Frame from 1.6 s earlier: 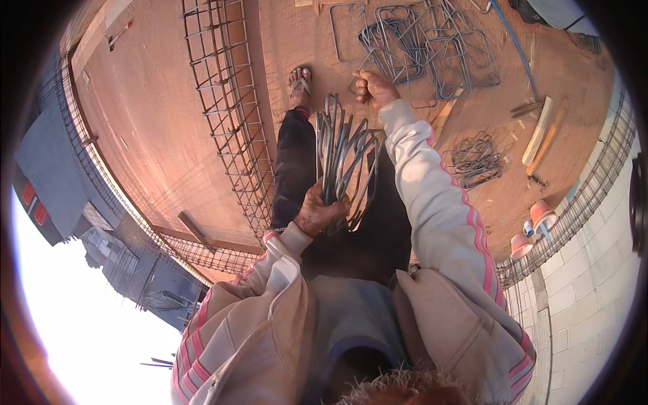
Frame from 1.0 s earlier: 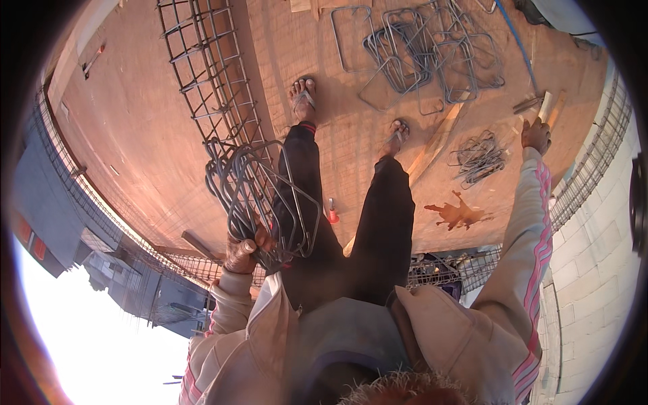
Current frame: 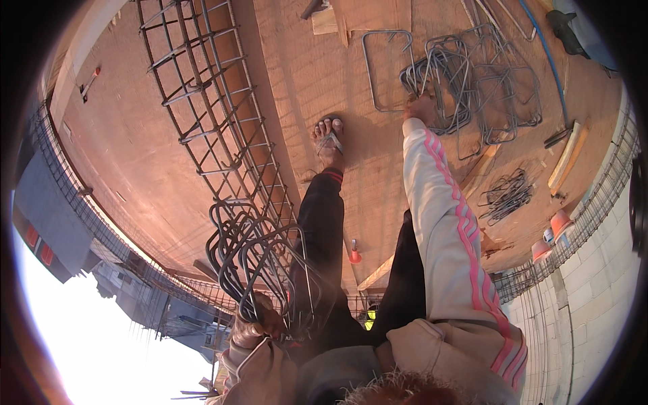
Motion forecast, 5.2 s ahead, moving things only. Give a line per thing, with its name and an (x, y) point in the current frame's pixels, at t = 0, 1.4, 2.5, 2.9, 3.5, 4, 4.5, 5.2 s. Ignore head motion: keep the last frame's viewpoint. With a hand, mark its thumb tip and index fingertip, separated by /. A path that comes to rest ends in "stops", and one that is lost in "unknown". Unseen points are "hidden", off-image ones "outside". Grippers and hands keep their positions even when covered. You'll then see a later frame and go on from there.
large bundle of rebar stirrups: (258, 263) (346, 173) (349, 166) (348, 167) (343, 164) (354, 160) (335, 166) (341, 165)
single rebar stirrup: (388, 69) (418, 95) (388, 159) (381, 158) hidden hidden hidden hidden
stack of rebar stirrups: (437, 86) (433, 91) (428, 94) (424, 84) (386, 143) (361, 161) hidden hidden
few rebar stirrups: hidden hidden hidden hidden (404, 95) (404, 95) (411, 89) (419, 131)
left hand: (260, 331)/(268, 310) (350, 194)/(353, 184) (365, 185)/(363, 181) (353, 186)/(351, 173) (356, 179)/(357, 171) (354, 178)/(352, 175) (339, 182)/(335, 175) (350, 176)/(348, 172)
right hand: (412, 93)/(422, 92) (435, 93)/(448, 91) (384, 196)/(390, 190) (418, 96)/(428, 93) (379, 178)/(385, 172) (350, 212)/(349, 182) (388, 111)/(397, 108) (410, 167)/(413, 167)

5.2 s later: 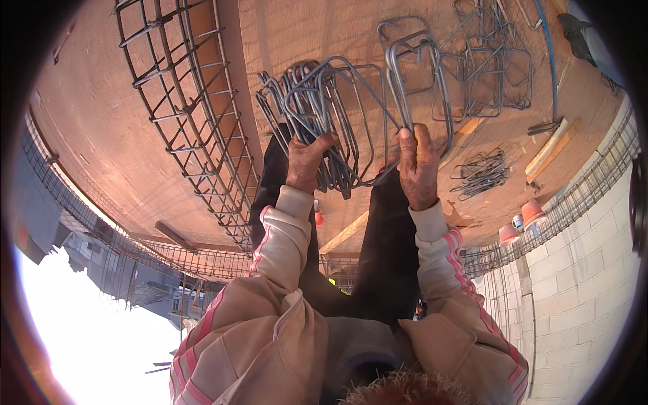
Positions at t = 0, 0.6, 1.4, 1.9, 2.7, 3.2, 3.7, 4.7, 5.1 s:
large bundle of rebar stirrups: (319, 124) (356, 117) (120, 138) (154, 91) (166, 103) (156, 102) (163, 85) stops
small bundle of rebar stirrups: (405, 51) (405, 51) (405, 51) (405, 51) (405, 51) (405, 51) (409, 59) (354, 98) (356, 91)
few rebar stirrups: (418, 96) (385, 124) hidden hidden hidden hidden hidden hidden hidden
single rebar stirrup: hidden hidden hidden hidden hidden hidden hidden (467, 45) (449, 42)
left hand: (332, 136)/(328, 131) (371, 148)/(352, 131) (81, 193)/(91, 181) (131, 101)/(143, 107) (152, 97)/(140, 122) (157, 93)/(139, 111) (103, 145)/(88, 146) (346, 106)/(344, 119) (354, 100)/(346, 110)
right hand: (402, 133)/(403, 134) (356, 176)/(369, 148) (117, 208)/(101, 166) (142, 117)/(138, 98) (209, 173)/(209, 161) (436, 119)/(440, 115) (431, 85)/(440, 82) (446, 95)/(454, 89) (458, 61)/(467, 69)

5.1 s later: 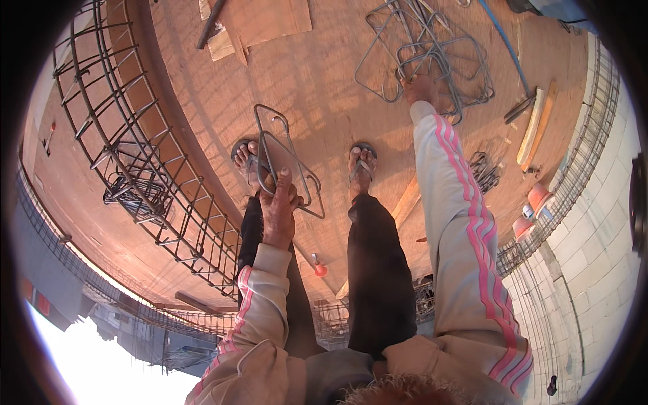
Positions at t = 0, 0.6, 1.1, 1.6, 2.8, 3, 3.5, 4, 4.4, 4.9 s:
small bundle of rebar stirrups: (287, 162) (281, 167) (291, 184) (288, 163) (283, 168) (283, 168) (298, 171) (277, 162) (287, 165) (285, 161)
single rebar stirrup: (385, 63) (315, 168) (306, 179) hidden hidden hidden hidden hidden hidden hidden
few rebar stirrups: (430, 81) (430, 81) (430, 81) (428, 89) (419, 89) (419, 89) (345, 126) (288, 158) hidden hidden
pair of rebar stirrups: hidden hidden hidden hidden hidden hidden (427, 83) (427, 83) (424, 80) (418, 117)
left hand: (288, 171)/(285, 181) (269, 168)/(290, 170) (291, 176)/(290, 180) (287, 178)/(287, 178) (282, 173)/(283, 170) (282, 171)/(279, 177) (303, 174)/(306, 168) (280, 173)/(279, 168) (287, 175)/(288, 176) (285, 174)/(283, 175)
right hand: (401, 79)/(414, 83) (345, 191)/(350, 183) (346, 215)/(346, 210) (410, 115)/(416, 112) (403, 117)/(408, 112) (402, 118)/(406, 116) (367, 158)/(366, 146) (326, 178)/(326, 161) (447, 92)/(458, 84) (433, 122)/(430, 117)

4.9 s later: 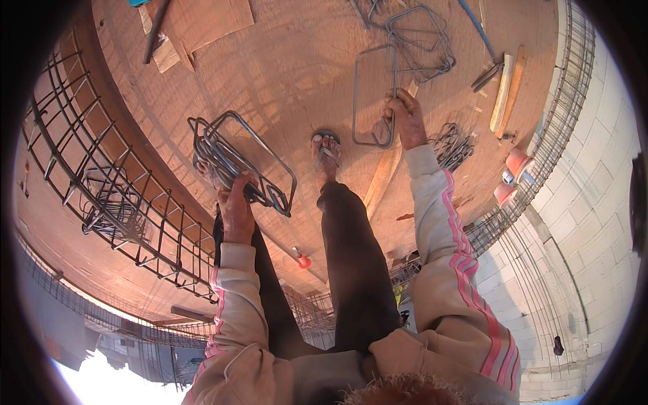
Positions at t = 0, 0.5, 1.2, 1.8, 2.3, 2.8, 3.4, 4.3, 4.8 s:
small bundle of rebar stirrups: (243, 162) (246, 161) (243, 161) (257, 164) (260, 150) (251, 162) (253, 162) (234, 337) (129, 403)
pair of rebar stirrups: (375, 96) (476, 50) (413, 46) (314, 122) (277, 142) hidden hidden hidden hidden
single rebar stirrup: (420, 40) (420, 40) (420, 40) (420, 40) (420, 40) (414, 42) (466, 63) (223, 365) hidden
left hand: (245, 175)/(243, 176) (246, 175)/(244, 176) (247, 174)/(246, 174) (264, 171)/(269, 171) (275, 179)/(274, 175) (257, 180)/(253, 174) (257, 180)/(251, 174) (270, 361)/(264, 329) outside
right hand: (393, 99)/(390, 94) (462, 66)/(463, 65) (428, 47)/(437, 41) (329, 163)/(330, 160) (277, 198)/(281, 185) (389, 73)/(390, 64) (486, 65)/(480, 63) (204, 315)/(224, 311) unknown

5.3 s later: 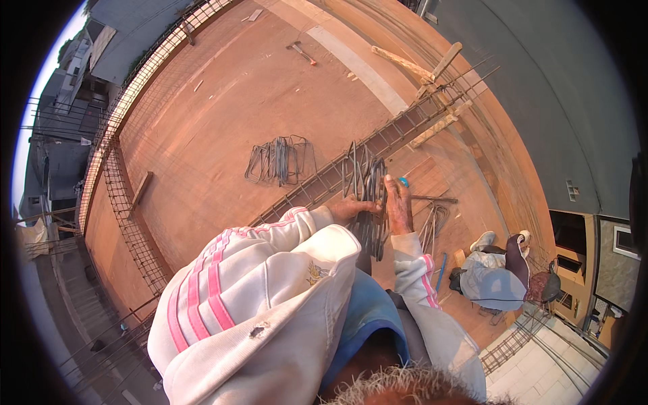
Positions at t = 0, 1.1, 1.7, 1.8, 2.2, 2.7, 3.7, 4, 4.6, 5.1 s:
small bundle of rebar stirrups: (366, 197) (296, 113) (290, 39) (285, 34) (255, 35) (252, 14) (268, 19) (279, 33) (281, 24) (281, 24)
thin piece of wire: hidden hidden hidden hidden hidden hidden (299, 36) (299, 36) (302, 32) (321, 13)
left hand: (376, 209)/(381, 209) (284, 90)/(295, 92) (292, 32)/(299, 35) (291, 26)/(298, 29) (268, 25)/(273, 29) (256, 7)/(259, 10) (276, 21)/(275, 24) (283, 31)/(282, 29) (263, 47)/(262, 49) (261, 46)/(261, 50)
right hand: (392, 178)/(384, 183) (439, 167)/(436, 171) (379, 44)/(378, 48) (369, 35)/(368, 39) (340, 21)/(339, 24) (348, 37)/(347, 40) (302, 53)/(301, 56) (303, 43)/(304, 46) (307, 31)/(308, 34) (322, 24)/(322, 27)

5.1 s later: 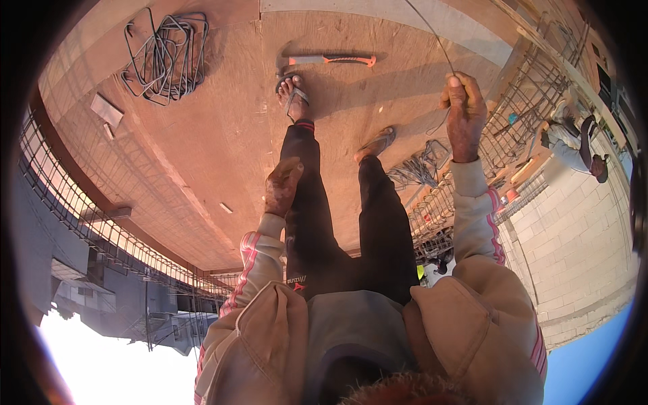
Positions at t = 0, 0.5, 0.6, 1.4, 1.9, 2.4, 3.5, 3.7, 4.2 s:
large bundle of rebar stirrups: (417, 167) (417, 167) (417, 167) (417, 167) (415, 169) (419, 174) (405, 114) (369, 60) outside
left hand: (299, 167)/(298, 161) (311, 195)/(303, 187) (320, 193)/(312, 185) (439, 163)/(432, 151) (427, 169)/(419, 152) (417, 181)/(417, 169) (403, 132)/(383, 111) (367, 78)/(348, 60) outside
right hand: (451, 80)/(444, 76) (417, 156)/(419, 153) (405, 172)/(402, 170) (389, 182)/(380, 177) (416, 178)/(408, 168) (415, 181)/(412, 168) (410, 119)/(387, 112) (376, 62)/(351, 60) (331, 35)/(325, 35)

